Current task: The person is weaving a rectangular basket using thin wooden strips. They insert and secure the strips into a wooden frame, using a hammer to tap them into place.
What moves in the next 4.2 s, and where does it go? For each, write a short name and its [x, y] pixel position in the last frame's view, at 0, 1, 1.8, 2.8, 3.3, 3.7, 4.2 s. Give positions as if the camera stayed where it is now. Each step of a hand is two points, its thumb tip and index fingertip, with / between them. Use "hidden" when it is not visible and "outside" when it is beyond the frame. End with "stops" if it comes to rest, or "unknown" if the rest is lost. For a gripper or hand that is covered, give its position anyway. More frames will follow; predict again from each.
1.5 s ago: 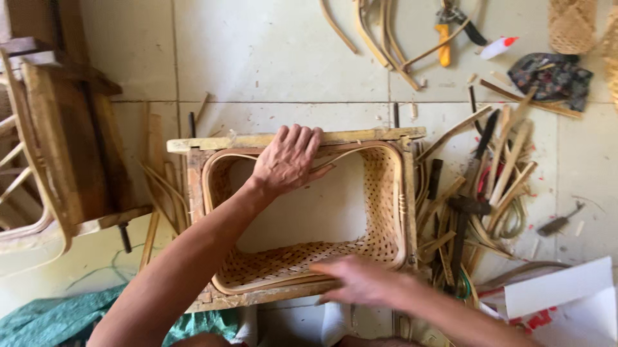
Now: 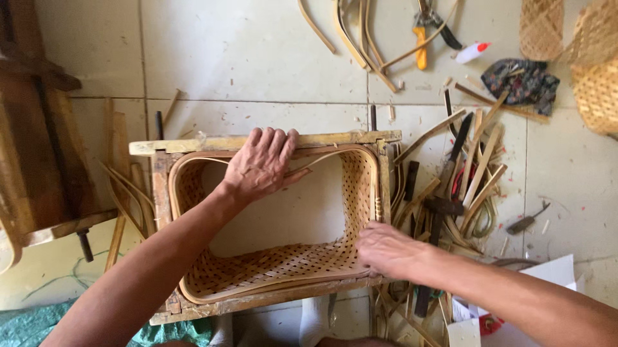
thin bamboo rim hoop: [301, 168] [278, 179] [276, 177] [275, 179] [277, 181] [277, 174] [275, 173]
left hand: [307, 172]/[290, 129] [367, 285]/[357, 277] [342, 285]/[335, 282] [353, 273]/[322, 275] [351, 270]/[321, 268] [351, 269]/[324, 274] [338, 275]/[325, 270]
right hand: [374, 264]/[383, 265] [376, 233]/[397, 210] [383, 253]/[376, 257] [368, 243]/[363, 225] [381, 244]/[384, 232] [381, 238]/[392, 229] [379, 257]/[378, 258]

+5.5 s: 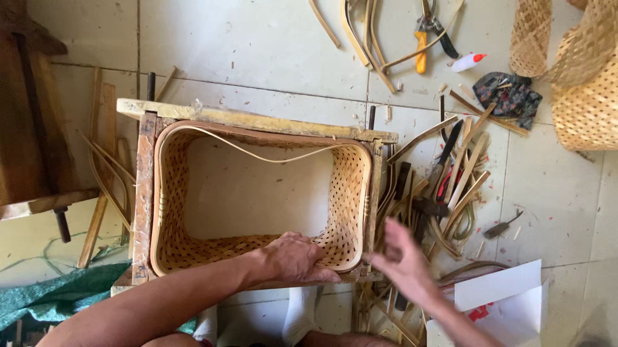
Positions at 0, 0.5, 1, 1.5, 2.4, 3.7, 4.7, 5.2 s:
thin bamboo rim hoop: [273, 162] [266, 164] [259, 156] [267, 171] [261, 158] [268, 162] [262, 163] [267, 160]
left hand: [335, 282]/[296, 271] [334, 283]/[302, 272] [184, 278]/[187, 257] [138, 291]/[124, 256] [130, 278]/[118, 239] [290, 169]/[272, 116] [279, 161]/[269, 121] [280, 162]/[270, 124]
right hand: [371, 256]/[388, 224] [351, 258]/[352, 246] [263, 293]/[259, 258] [226, 293]/[235, 281] [234, 301]/[223, 256] [200, 263]/[198, 247] [153, 223]/[152, 202] [143, 223]/[143, 205]

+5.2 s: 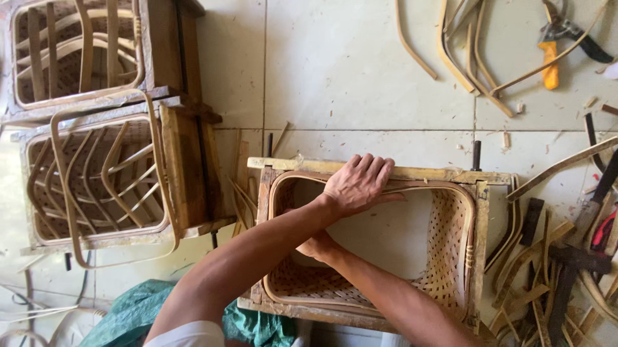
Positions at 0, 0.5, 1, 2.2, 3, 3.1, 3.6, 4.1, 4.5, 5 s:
thin bamboo rim hoop: [384, 192] [387, 192] [382, 189] [377, 194] [380, 192] [382, 192] [379, 190] [361, 192] [352, 191] [357, 187]
left hand: [395, 195]/[385, 160] [381, 186]/[387, 160] [387, 204]/[383, 153] [386, 208]/[380, 151] [387, 194]/[370, 162] [380, 184]/[378, 155] [387, 192]/[375, 156] [286, 218]/[249, 179] [278, 203]/[253, 182] [328, 211]/[299, 165]
right hand: [285, 240]/[286, 226] [291, 242]/[292, 230] [345, 264]/[339, 253] [362, 305]/[357, 294] [361, 321]/[362, 306] [361, 316]/[358, 306] [365, 309]/[358, 299] [340, 319]/[334, 284] [366, 184]/[353, 191] [370, 237]/[365, 231]

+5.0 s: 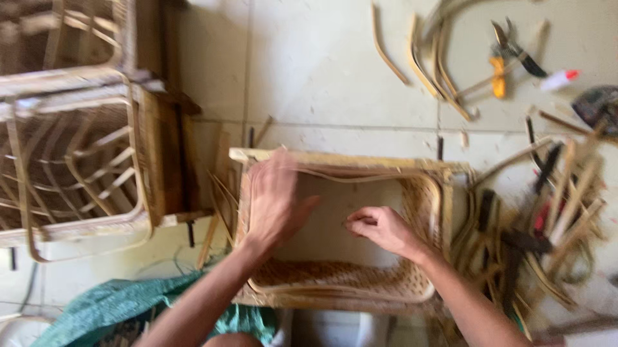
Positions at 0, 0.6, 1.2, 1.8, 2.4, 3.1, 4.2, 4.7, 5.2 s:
thin bamboo rim hoop: [343, 180] [360, 185] [361, 177] [363, 181] [367, 183] [344, 184] [345, 180] [352, 181] [340, 181]
left hand: [314, 202]/[290, 157] [364, 185]/[357, 160] [366, 181]/[360, 154] [369, 179]/[361, 157] [359, 180]/[362, 159] [270, 224]/[234, 198] [258, 241]/[254, 211] [260, 238]/[258, 206] [258, 275]/[256, 247]
right hand: [352, 228]/[347, 224] [327, 330]/[327, 284] [332, 333]/[323, 274] [329, 310]/[331, 285] [331, 304]/[333, 295] [349, 198]/[354, 162] [255, 226]/[269, 223] [256, 222]/[271, 216] [265, 282]/[277, 273]

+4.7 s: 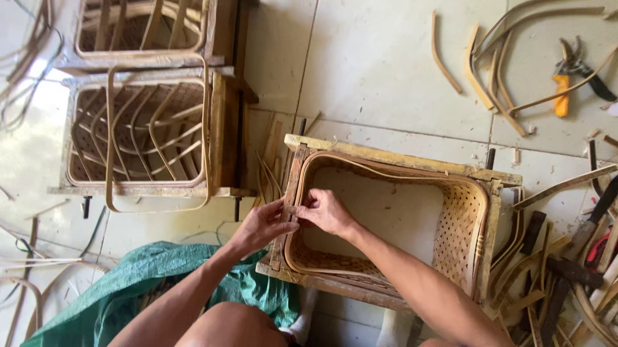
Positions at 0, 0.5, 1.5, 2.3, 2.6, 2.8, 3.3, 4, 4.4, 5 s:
thin bamboo rim hoop: [391, 177] [379, 175] [369, 171] [376, 171] [308, 161] [308, 160] [339, 157] [366, 163] [319, 142] [319, 142]
wide bent bamboo strip: hidden hidden hidden [391, 145] [389, 161] [382, 160] [363, 181] [376, 191] [355, 185] [355, 182]
narrow bent bamboo strip: hidden hidden hidden hidden hidden hidden hidden hidden [277, 190] [282, 155]
left hand: [293, 224]/[292, 196] [287, 259]/[287, 234] [261, 227]/[262, 221] [302, 217]/[270, 195] [300, 212]/[276, 194] [298, 214]/[277, 195] [291, 211]/[280, 210] [291, 212]/[296, 184] [265, 193]/[258, 179] [274, 150]/[271, 151]
right hand: [291, 210]/[304, 207] [293, 267]/[304, 261] [344, 216]/[340, 207] [364, 132]/[349, 98] [338, 159]/[327, 135] [331, 158]/[319, 137] [321, 184]/[305, 171] [310, 202]/[301, 196] [326, 196]/[319, 175] [343, 168]/[339, 153]

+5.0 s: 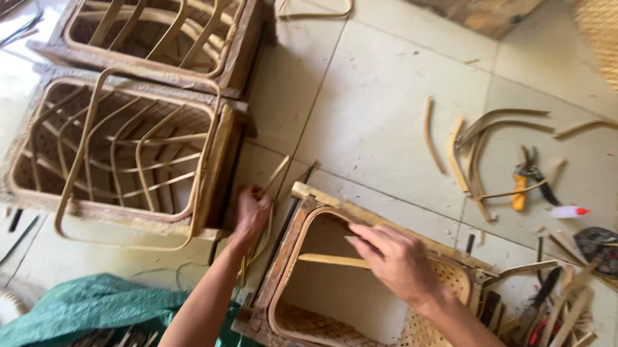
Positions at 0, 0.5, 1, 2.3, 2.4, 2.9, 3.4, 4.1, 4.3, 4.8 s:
thin bamboo rim hoop: [338, 214] [338, 214] [425, 256] [378, 245] [378, 245] [366, 237] [362, 234] [368, 232] [368, 235] [378, 232]
narrow bent bamboo strip: [263, 193] [459, 269] [395, 264] [354, 294] [354, 294] [357, 287] [401, 285] stops
left hand: [266, 194]/[262, 194] [331, 275]/[327, 230] [287, 280]/[272, 250] [276, 284]/[282, 262] [277, 285]/[286, 264] [276, 279]/[260, 248] [271, 300]/[264, 264] outside outside outside
right hand: [352, 242]/[350, 225] [498, 247]/[550, 218] [335, 243]/[331, 218] [301, 286]/[289, 269] [300, 286]/[290, 270] [313, 286]/[308, 264] outside outside outside outside

